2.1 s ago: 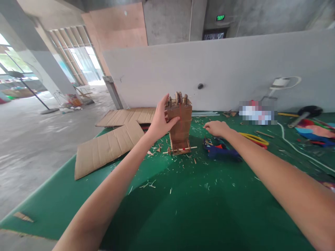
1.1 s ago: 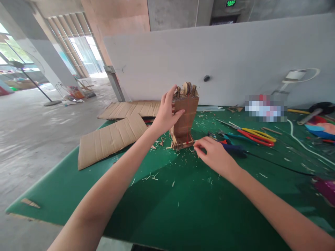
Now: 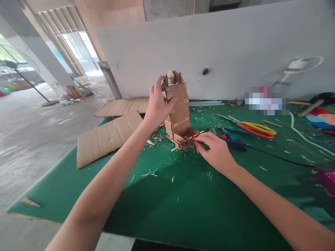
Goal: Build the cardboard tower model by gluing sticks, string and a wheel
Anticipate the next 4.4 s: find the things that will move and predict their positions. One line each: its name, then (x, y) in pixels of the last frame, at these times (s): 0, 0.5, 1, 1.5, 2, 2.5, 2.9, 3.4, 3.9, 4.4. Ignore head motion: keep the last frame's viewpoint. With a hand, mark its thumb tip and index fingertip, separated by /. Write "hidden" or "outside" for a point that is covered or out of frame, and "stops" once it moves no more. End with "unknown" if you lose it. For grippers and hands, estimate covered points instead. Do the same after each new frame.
cardboard tower model: (178, 112) (177, 111) (178, 111) (179, 111) (178, 111) (179, 111) (185, 114) stops
left hand: (174, 100)/(165, 74) (174, 100)/(165, 74) (174, 99)/(164, 73) (176, 100)/(165, 74) (175, 100)/(165, 75) (176, 101)/(168, 77) (183, 106)/(179, 80) (185, 109)/(182, 83) stops
right hand: (197, 142)/(192, 141) (197, 142)/(191, 142) (196, 141)/(195, 139) (195, 140)/(196, 139) (200, 137)/(202, 136) (200, 137)/(198, 136) (200, 139)/(195, 139) (192, 142)/(189, 145) (192, 142)/(190, 146) (196, 146)/(192, 148)

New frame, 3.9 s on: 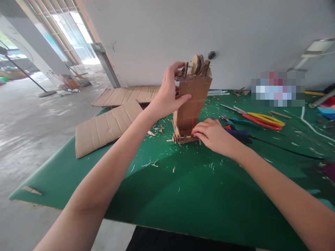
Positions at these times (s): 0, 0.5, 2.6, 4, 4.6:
left hand: (189, 96)/(188, 63) (190, 96)/(189, 64) (187, 142)/(183, 135) (186, 132)/(186, 133) (188, 132)/(186, 132)

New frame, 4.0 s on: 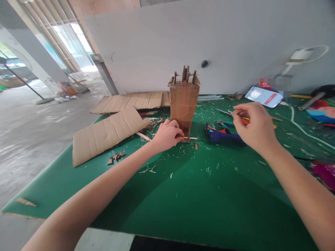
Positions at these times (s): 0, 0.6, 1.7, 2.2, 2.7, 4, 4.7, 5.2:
right hand: (236, 116)/(233, 111) (233, 118)/(229, 112) (224, 111)/(219, 107) unknown

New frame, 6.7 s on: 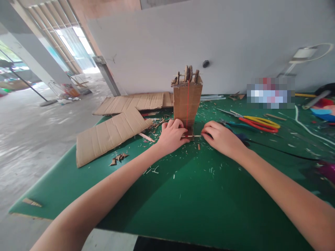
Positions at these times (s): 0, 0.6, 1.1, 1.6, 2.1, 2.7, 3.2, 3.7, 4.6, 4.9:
left hand: (189, 139)/(186, 134) (188, 137)/(186, 139) (189, 136)/(186, 139) (189, 134)/(185, 138) (190, 137)/(185, 138) (189, 138)/(185, 138) (165, 128)/(168, 127) (169, 140)/(171, 134) (171, 141)/(173, 137) (174, 142)/(172, 139)
right hand: (203, 133)/(202, 135) (202, 134)/(201, 135) (204, 130)/(201, 133) (225, 87)/(224, 91) (206, 107)/(202, 110) (206, 143)/(205, 138) (202, 137)/(201, 140) (201, 136)/(202, 138) (197, 137)/(197, 137) (194, 141)/(191, 133)

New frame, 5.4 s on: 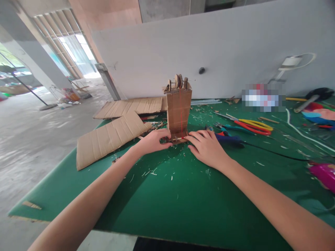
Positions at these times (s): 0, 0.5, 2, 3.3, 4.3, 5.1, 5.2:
cardboard tower model: (178, 112) (178, 112) (178, 112) (175, 113) (174, 113) (174, 118) (174, 120)
left hand: (171, 144)/(170, 142) (170, 144)/(170, 142) (170, 141)/(167, 144) (167, 141)/(165, 145) (188, 148)/(187, 147) (165, 111)/(166, 111) (162, 116)/(165, 110)
right hand: (190, 145)/(186, 138) (191, 144)/(186, 138) (191, 145)/(185, 138) (191, 145)/(184, 138) (190, 147)/(189, 136) (203, 144)/(205, 148) (205, 140)/(207, 144)

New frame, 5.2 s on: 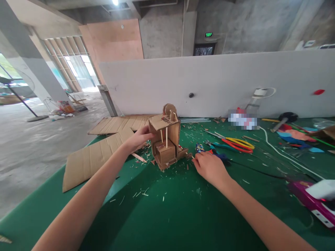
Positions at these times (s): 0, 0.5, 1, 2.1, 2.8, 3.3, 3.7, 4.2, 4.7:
cardboard tower model: (166, 139) (165, 139) (165, 138) (161, 134) (162, 132) (160, 132) (163, 137) (162, 138) (160, 139)
left hand: (156, 136)/(159, 130) (153, 128)/(160, 126) (156, 126)/(155, 123) (152, 121)/(149, 123) (157, 122)/(151, 123) (155, 122)/(149, 121) (156, 124)/(155, 122) unknown
right hand: (195, 159)/(197, 163) (192, 146)/(193, 151) (184, 144)/(185, 143) (140, 222)/(145, 226) (173, 153)/(174, 149) (184, 143)/(184, 143) (186, 143)/(185, 140) (185, 149)/(186, 151) (179, 154)/(180, 154)

